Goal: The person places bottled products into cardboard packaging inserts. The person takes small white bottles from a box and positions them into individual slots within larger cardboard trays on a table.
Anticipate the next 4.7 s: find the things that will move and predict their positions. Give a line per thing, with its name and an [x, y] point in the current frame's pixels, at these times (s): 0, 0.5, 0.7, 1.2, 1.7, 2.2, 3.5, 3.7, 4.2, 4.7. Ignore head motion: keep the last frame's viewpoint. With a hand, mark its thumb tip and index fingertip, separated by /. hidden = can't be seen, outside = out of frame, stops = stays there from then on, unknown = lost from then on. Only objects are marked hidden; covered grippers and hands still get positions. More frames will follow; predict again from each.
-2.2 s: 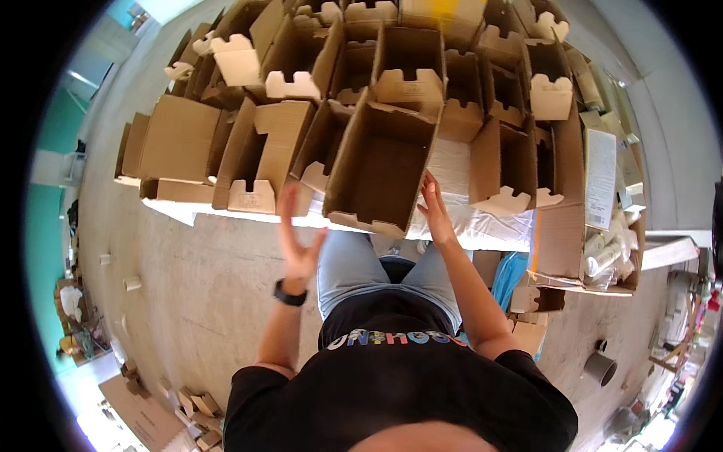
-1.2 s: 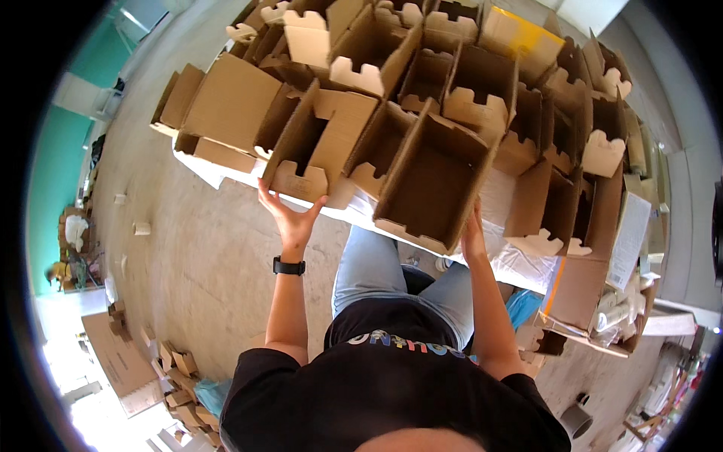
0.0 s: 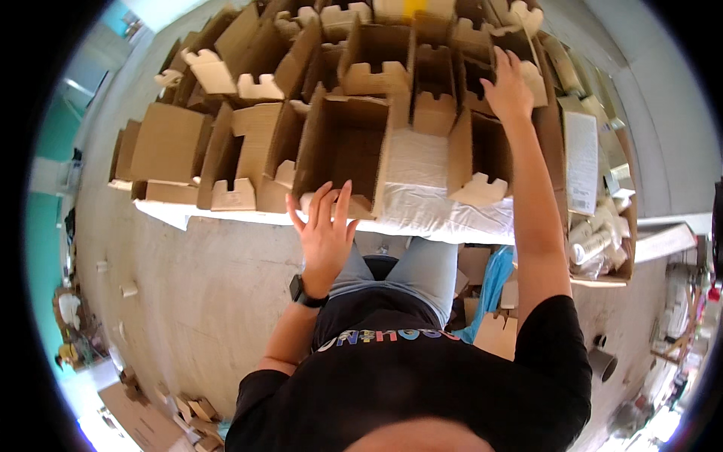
small cardboard box with tabs: [517, 63] [520, 62] [540, 62] [431, 173] [432, 181] [444, 213] [438, 213] stops
white bottle with gold band: [592, 245] [592, 245] [592, 245] [592, 245] [592, 245] [592, 245] [592, 245] [592, 245] [598, 243] [626, 240]
left hand: [357, 223]/[348, 184] [351, 216]/[339, 185] [353, 221]/[348, 188] [341, 213]/[331, 188] [355, 242]/[355, 230] [419, 240]/[403, 200] [414, 231]/[395, 189] [409, 231]/[388, 186] stops
right hand: [485, 78]/[497, 49] [511, 78]/[506, 61] [515, 55]/[530, 49] [423, 226]/[424, 219] [416, 241]/[429, 236] [486, 239]/[481, 248] [479, 224]/[484, 203] [482, 229]/[488, 209] [580, 222]/[593, 245] [622, 251]/[625, 248]

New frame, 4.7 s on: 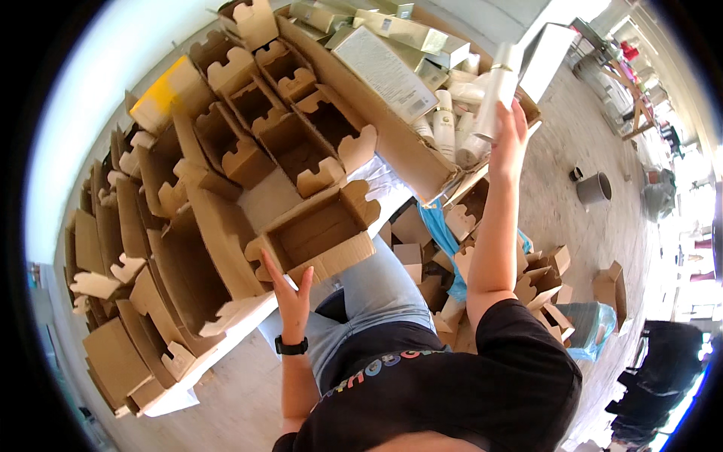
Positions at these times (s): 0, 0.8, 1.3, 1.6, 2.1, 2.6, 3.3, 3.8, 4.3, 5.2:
white bottle with gold band: [498, 90] [313, 232] [308, 217] [303, 241] [311, 242] stops
left hand: [309, 268]/[264, 251] [316, 266]/[266, 249] [317, 267]/[267, 248] [316, 267]/[266, 249] [317, 267]/[265, 249] [316, 267]/[266, 248] [317, 267]/[268, 247] [307, 268]/[276, 250] [306, 258]/[260, 233] [278, 263]/[285, 248]
right hand: [503, 104]/[507, 98] [346, 230]/[325, 206] [339, 223]/[324, 208] [332, 233]/[317, 218] [373, 203]/[369, 192] [355, 214]/[350, 183] [366, 205]/[353, 183] [374, 191]/[356, 174] [376, 190]/[356, 184] [382, 232]/[358, 208]

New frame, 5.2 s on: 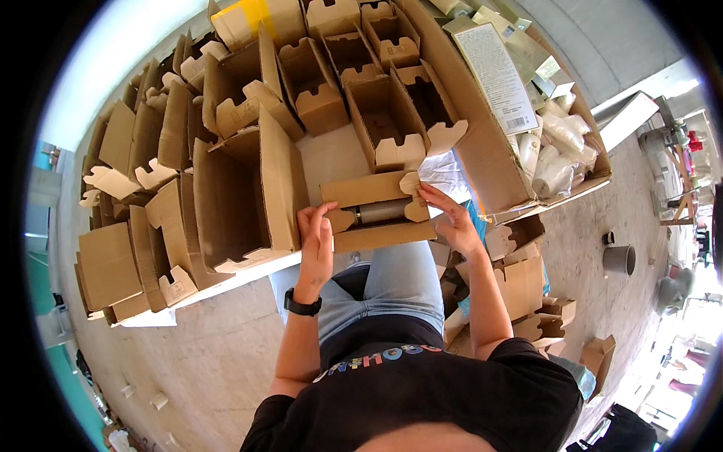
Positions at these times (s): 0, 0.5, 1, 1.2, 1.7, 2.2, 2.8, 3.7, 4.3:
small cardboard box with tabs: [376, 210] [372, 200] [373, 198] [370, 200] [461, 232] [469, 234] [450, 133] [431, 104] [431, 104]
small cardboard box with tabs: [430, 104] [430, 104] [430, 104] [430, 104] [429, 94] [460, 94] [271, 58] [425, 219] [384, 190]
left hand: [325, 221]/[334, 207] [359, 234]/[319, 193] [359, 231]/[349, 184] [363, 234]/[349, 188] [442, 143]/[448, 117] [460, 68]/[453, 62] [162, 138]/[139, 150] [362, 265]/[375, 260] [326, 242]/[325, 196]
right hand: [435, 225]/[422, 194] [413, 202]/[419, 188] [397, 232]/[394, 193] [394, 225]/[386, 181] [465, 268]/[492, 227] [460, 271]/[501, 241] [435, 170]/[472, 144] [470, 206]/[464, 172] [421, 220]/[429, 213]

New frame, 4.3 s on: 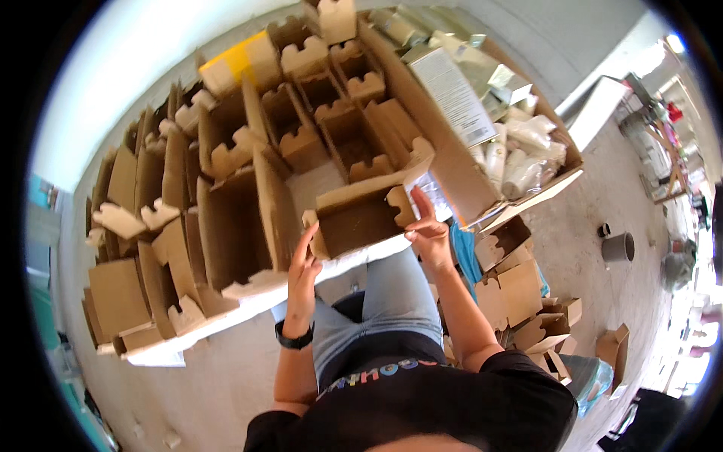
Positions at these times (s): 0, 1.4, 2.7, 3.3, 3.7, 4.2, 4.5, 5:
small cardboard box with tabs: [364, 215] [355, 227] [354, 224] [355, 225] [356, 225] [360, 232] [361, 228] [358, 218]
white bottle with gold band: [495, 157] [495, 157] [341, 226] [357, 227] stops
left hand: [317, 267]/[312, 227] [334, 255]/[309, 229] [346, 252]/[311, 227] [345, 250]/[303, 225] [345, 251]/[303, 225] [347, 250]/[304, 224] [352, 257]/[315, 225] [341, 242]/[310, 216]
right hand: [402, 238]/[408, 230] [480, 183]/[484, 174] [362, 234]/[342, 211] [412, 214]/[411, 205] [401, 219]/[404, 187] [401, 211]/[403, 203] [399, 207]/[402, 199] [414, 226]/[404, 202]

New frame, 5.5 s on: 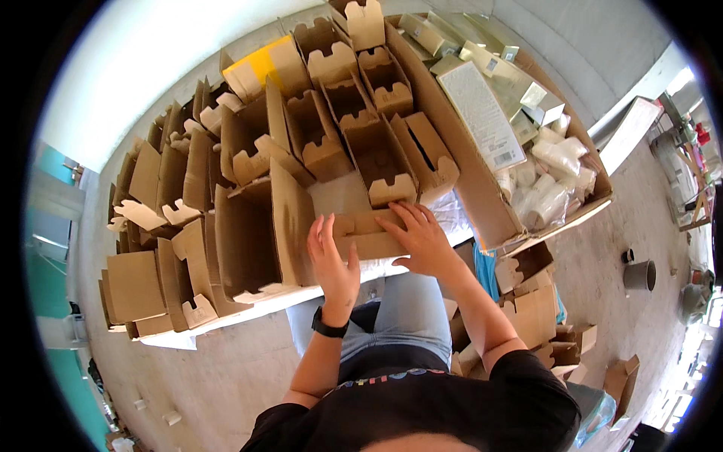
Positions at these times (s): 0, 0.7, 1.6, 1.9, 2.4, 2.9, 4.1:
small cardboard box with tabs: [368, 235] [372, 240] [429, 244] [401, 43] [377, 61] hidden [393, 89]
small cardboard box with tabs: [385, 82] [386, 81] [168, 65] [138, 174] [128, 212] [290, 203] [373, 248]
left hand: [353, 240]/[333, 213] [388, 107]/[388, 95] [154, 125]/[122, 147] [145, 256]/[138, 283] [155, 296]/[155, 319] [278, 296]/[266, 306] [370, 278]/[365, 256]
right hand: [398, 262]/[381, 220] [397, 261]/[381, 223] [469, 287]/[462, 226] [412, 75]/[446, 32] [375, 74]/[394, 52] [453, 103]/[423, 80] [427, 230]/[431, 244]

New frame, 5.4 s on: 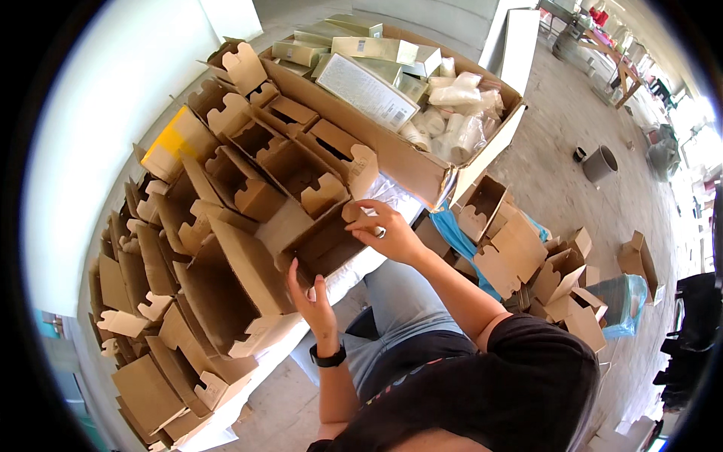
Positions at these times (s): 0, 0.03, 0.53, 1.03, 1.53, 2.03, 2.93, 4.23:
small cardboard box with tabs: [324, 245] [324, 246] [325, 246] [333, 239] [333, 241] [333, 243] [335, 245] [295, 266]
plastic-wrapped white bottle: [465, 138] [465, 138] [465, 138] [465, 138] [465, 138] [465, 138] [468, 142] [317, 246]
left hand: [318, 277]/[297, 260] [318, 277]/[295, 260] [316, 285]/[291, 266] [313, 281]/[316, 264] [316, 284]/[294, 264] [307, 281]/[281, 262] stops
right hand: [361, 232]/[354, 225] [360, 234]/[353, 228] [368, 226]/[354, 216] [377, 209]/[373, 205] [491, 346]/[372, 389] [538, 351]/[420, 444] [457, 124]/[479, 111] [341, 253]/[313, 226]

